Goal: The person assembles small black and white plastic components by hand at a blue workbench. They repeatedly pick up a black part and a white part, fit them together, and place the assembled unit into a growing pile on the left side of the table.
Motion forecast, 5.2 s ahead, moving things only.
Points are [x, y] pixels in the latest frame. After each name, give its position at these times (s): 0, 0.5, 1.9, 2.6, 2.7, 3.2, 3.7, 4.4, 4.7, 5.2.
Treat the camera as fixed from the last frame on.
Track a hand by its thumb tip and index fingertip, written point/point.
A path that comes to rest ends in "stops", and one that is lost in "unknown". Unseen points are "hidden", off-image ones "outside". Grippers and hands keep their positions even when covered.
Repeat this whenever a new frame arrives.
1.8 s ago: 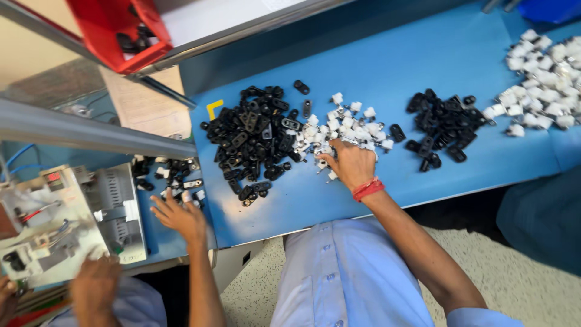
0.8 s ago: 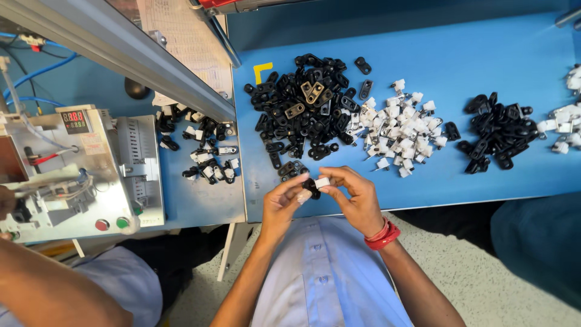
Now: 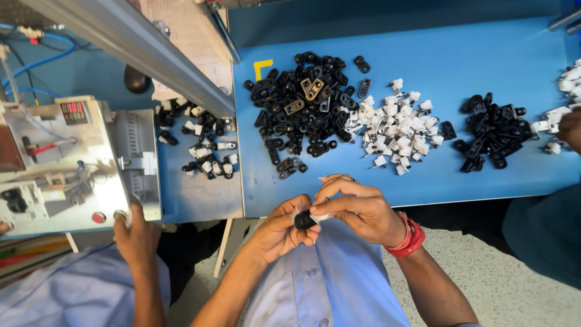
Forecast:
black plastic link: [304, 221] [321, 189] [313, 192] [326, 198] [324, 193] [325, 175] hidden hidden hidden hidden
white plastic block with metal tab: [320, 216] [329, 188] [323, 201] [332, 212] [330, 206] [335, 183] hidden hidden hidden hidden
black plastic link: hidden hidden hidden hidden hidden hidden hidden [324, 185] [312, 202] [321, 214]
white plastic block with metal tab: hidden hidden hidden hidden hidden hidden [387, 155] [339, 190] [335, 200] [333, 199]
left hand: [299, 204]/[308, 210] [313, 199]/[307, 187] [302, 187]/[306, 186] [310, 196]/[314, 188] [308, 200]/[313, 188] [311, 191]/[314, 170] [213, 153]/[203, 132] [319, 183]/[321, 172] [313, 195]/[325, 197] [308, 198]/[318, 203]
right hand: [329, 212]/[318, 209] [326, 197]/[325, 177] [322, 210]/[329, 196] [329, 221]/[334, 203] [331, 219]/[335, 201] [333, 192]/[334, 173] [373, 163]/[390, 151] [333, 199]/[339, 181] [342, 199]/[336, 188] [340, 201]/[335, 190]

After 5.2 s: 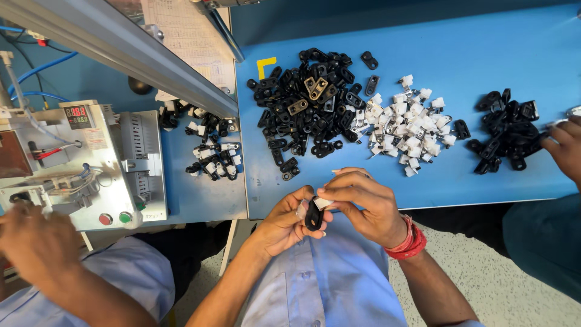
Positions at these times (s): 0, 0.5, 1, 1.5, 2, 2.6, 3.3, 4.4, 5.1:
black plastic link: [313, 216] [323, 217] [323, 199] [332, 192] [322, 182] [324, 187] [344, 184] hidden hidden
white plastic block with metal tab: [323, 202] [318, 206] [331, 200] [342, 194] [337, 188] [329, 203] [347, 196] hidden hidden
left hand: [303, 199]/[313, 204] [311, 213]/[304, 203] [312, 205]/[315, 187] [310, 199]/[321, 190] [305, 185]/[314, 180] [311, 189]/[317, 183] [322, 195]/[329, 181] [207, 153]/[199, 150] [296, 155]/[293, 149]
right hand: [331, 203]/[324, 193] [329, 205]/[319, 196] [326, 212]/[335, 192] [329, 202]/[350, 188] [325, 186]/[339, 180] [323, 215]/[329, 194] [333, 206]/[349, 185] [391, 164]/[415, 153] [355, 176]/[351, 164]

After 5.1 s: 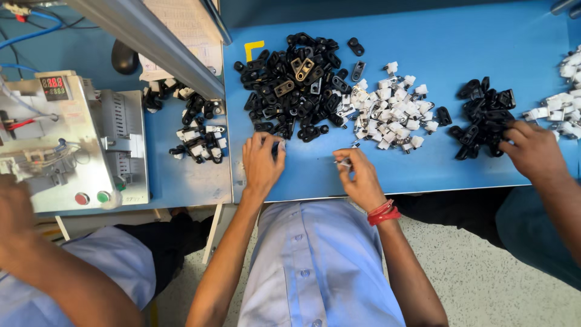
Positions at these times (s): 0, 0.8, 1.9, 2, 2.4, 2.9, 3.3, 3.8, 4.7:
black plastic link: [275, 150] [308, 174] [306, 179] [307, 178] [319, 186] [326, 186] [321, 187] [312, 204] [314, 180]
white plastic block with metal tab: [343, 163] [319, 172] [314, 179] [317, 177] [325, 193] [334, 189] [334, 188] [315, 212] [315, 194]
left hand: [283, 146]/[280, 140] [299, 175]/[298, 159] [302, 193]/[297, 182] [307, 191]/[300, 176] [311, 195]/[319, 187] [312, 196]/[319, 191] [303, 189]/[312, 189] [304, 193]/[306, 193] [302, 193]/[306, 178]
right hand: [341, 166]/[337, 154] [314, 182]/[318, 163] [317, 184]/[313, 166] [319, 185]/[315, 166] [319, 201]/[331, 185] [323, 198]/[342, 184] [323, 190]/[336, 180] [311, 219]/[314, 202] [305, 209]/[318, 183]

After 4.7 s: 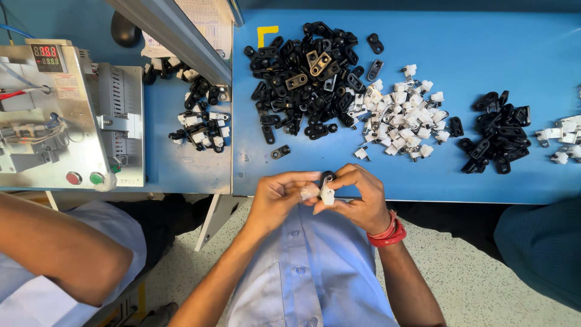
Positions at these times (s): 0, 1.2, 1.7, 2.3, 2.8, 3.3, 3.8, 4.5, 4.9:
black plastic link: [281, 152] [280, 149] [312, 185] [304, 204] [325, 180] [332, 180] [325, 173] [326, 174] [335, 177]
white plastic block with metal tab: [361, 153] [331, 164] [307, 177] [309, 197] [333, 188] [340, 181] [338, 178] [332, 190] [339, 192]
left hand: [312, 191]/[318, 176] [285, 155]/[286, 142] [299, 179]/[307, 165] [302, 195]/[302, 192] [317, 192]/[322, 172] [316, 184]/[322, 181] [310, 173]/[318, 177] [308, 176]/[316, 169] [318, 186]/[328, 174]
right hand: [315, 209]/[333, 184] [329, 170]/[339, 159] [310, 180]/[312, 168] [321, 198]/[312, 187] [326, 200]/[335, 177] [330, 191]/[352, 178] [333, 180]/[347, 175] [318, 202]/[332, 182] [320, 205]/[339, 183]

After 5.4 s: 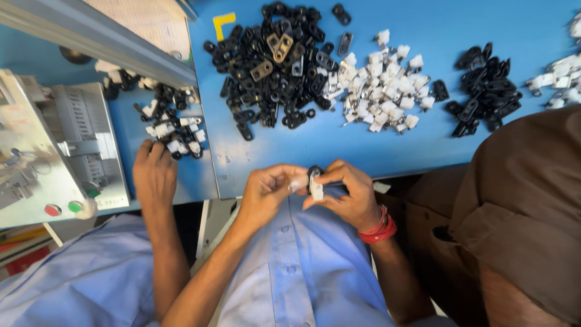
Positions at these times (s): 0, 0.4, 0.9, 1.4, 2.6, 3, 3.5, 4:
black plastic link: [314, 174] [303, 187] [310, 171] [308, 166] hidden hidden hidden hidden
white plastic block with metal tab: hidden hidden hidden hidden hidden hidden [334, 141] [317, 150]
left hand: [300, 180]/[307, 172] [296, 175]/[297, 168] [297, 182]/[302, 167] [290, 176]/[293, 154] [165, 129]/[148, 105] [278, 135]/[280, 122] [286, 131]/[287, 112] [280, 133]/[275, 122]
right hand: [304, 205]/[322, 178] [300, 201]/[309, 181] [297, 199]/[317, 176] [299, 192]/[316, 169] [349, 129]/[358, 113] [355, 127]/[353, 115] [329, 145]/[332, 133] [315, 153]/[314, 139]

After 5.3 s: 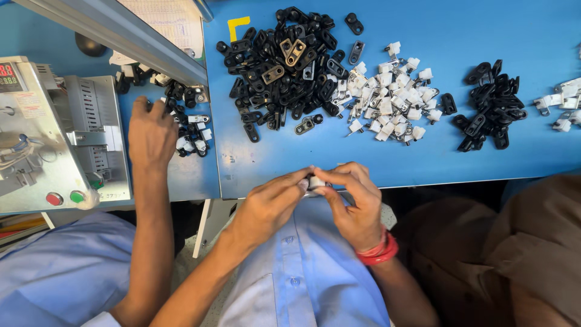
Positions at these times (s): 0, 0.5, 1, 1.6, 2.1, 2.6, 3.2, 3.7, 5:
black plastic link: [309, 178] [314, 179] [314, 187] [313, 189] [320, 181] [308, 182] [306, 192] [315, 186] hidden
white plastic block with metal tab: [317, 183] [322, 184] [324, 185] [322, 188] [332, 190] [321, 193] [318, 206] [323, 202] hidden
left hand: [300, 194]/[299, 186] [304, 190]/[311, 187] [299, 186]/[307, 186] [313, 179]/[313, 181] [309, 186]/[313, 187] [298, 181]/[302, 177] [294, 170]/[302, 184] [293, 192]/[307, 177] [227, 114]/[215, 95]
right hand: [321, 189]/[320, 171] [319, 192]/[327, 177] [321, 186]/[331, 177] [319, 190]/[328, 180] [326, 188]/[336, 178] [308, 206]/[325, 186] [305, 222]/[318, 192] [308, 219]/[324, 189] [328, 138]/[345, 134]

